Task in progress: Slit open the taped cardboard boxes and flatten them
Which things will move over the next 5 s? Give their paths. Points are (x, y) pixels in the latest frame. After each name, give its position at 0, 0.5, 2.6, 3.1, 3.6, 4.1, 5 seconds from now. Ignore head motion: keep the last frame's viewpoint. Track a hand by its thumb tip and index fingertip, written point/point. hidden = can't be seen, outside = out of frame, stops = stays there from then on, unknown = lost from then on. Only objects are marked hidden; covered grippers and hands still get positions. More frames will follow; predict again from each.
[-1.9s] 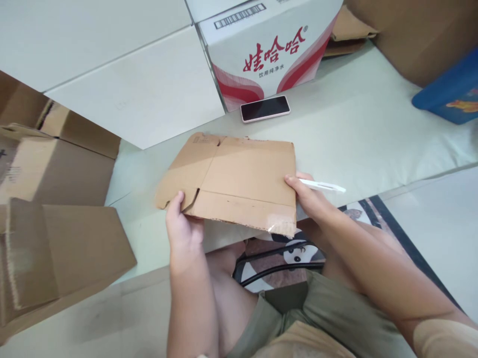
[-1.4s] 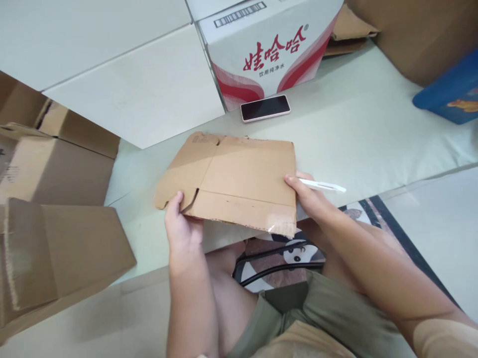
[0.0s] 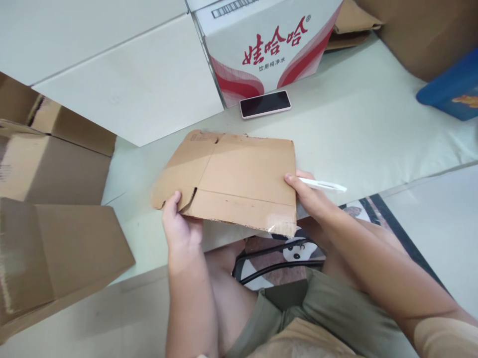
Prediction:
flattened brown cardboard box: (229, 181) (229, 181) (202, 172) (199, 167) (203, 161) (228, 172) (407, 83)
white utility knife: (323, 184) (322, 184) (286, 202) (278, 203) (312, 180) (317, 185) outside
right hand: (283, 174)/(282, 184) (282, 175)/(282, 186) (264, 207)/(265, 190) (262, 203)/(258, 193) (280, 176)/(275, 171) (275, 179)/(278, 180) (409, 173)/(431, 179)

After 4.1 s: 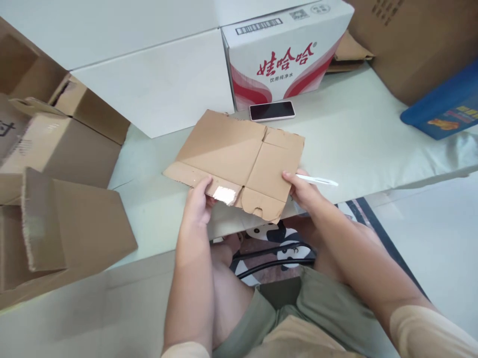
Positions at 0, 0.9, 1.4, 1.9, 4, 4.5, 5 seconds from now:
flattened brown cardboard box: (238, 164) (389, 99) outside (350, 48) hidden (348, 44) (350, 59)
white utility knife: (316, 180) (461, 212) outside (370, 54) hidden (372, 36) (335, 85)
left hand: (212, 176)/(209, 181) (211, 173)/(214, 175) (218, 171)/(220, 174) (228, 157)/(230, 161) (225, 157)/(228, 163) (225, 159)/(228, 165) (219, 159)/(222, 164)
right hand: (280, 173)/(281, 176) (390, 168)/(407, 175) (454, 84)/(438, 98) (362, 49)/(385, 44) unknown

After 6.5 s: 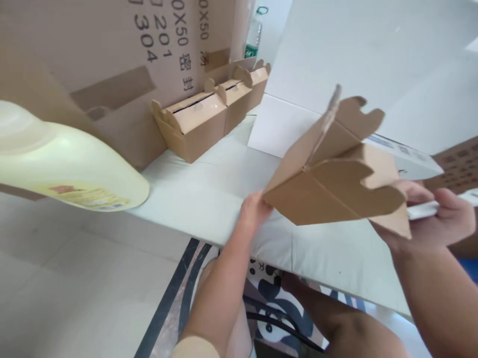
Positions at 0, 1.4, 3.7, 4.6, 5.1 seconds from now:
small taped cardboard box with tabbed flaps: (340, 174) (333, 211) (348, 226) (346, 223) (345, 223)
white utility knife: (433, 208) (427, 290) hidden (442, 320) (451, 331)
left hand: (275, 197)/(270, 200) (338, 192)/(317, 191) (368, 245)/(358, 231) (363, 245)/(357, 230) (360, 243)/(353, 230)
right hand: (431, 188)/(388, 202) (379, 259)/(381, 237) unknown

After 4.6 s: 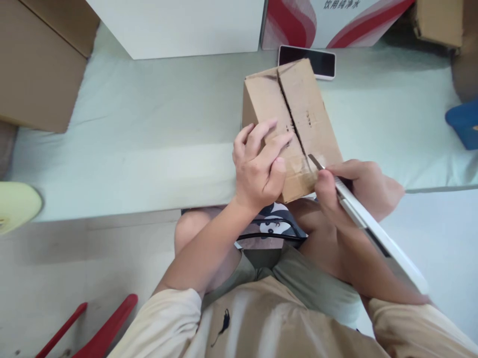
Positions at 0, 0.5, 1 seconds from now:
small taped cardboard box with tabbed flaps: (291, 129) (291, 129) (284, 116)
white utility knife: (366, 221) (374, 229) hidden
left hand: (287, 158)/(290, 136) (284, 157)/(287, 138) (264, 147)/(269, 124)
right hand: (318, 173)/(320, 181) (314, 180)/(326, 197) unknown

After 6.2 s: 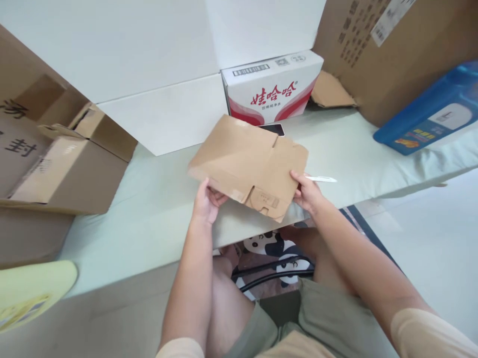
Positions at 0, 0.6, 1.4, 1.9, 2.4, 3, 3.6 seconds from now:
small taped cardboard box with tabbed flaps: (250, 167) (385, 51) (339, 72) (341, 68) (334, 77) (327, 86) (312, 87)
white utility knife: (320, 179) (413, 97) (371, 126) (370, 96) (358, 98) (348, 100) (344, 74)
left hand: (211, 176)/(216, 178) (217, 179)/(220, 185) (192, 191)/(198, 196) (211, 177)/(210, 184) (220, 176)/(218, 183) (218, 179)/(217, 187) (214, 184)/(215, 192)
right hand: (288, 171)/(291, 178) (390, 101)/(390, 102) (346, 119)/(345, 124) (356, 95)/(345, 95) unknown

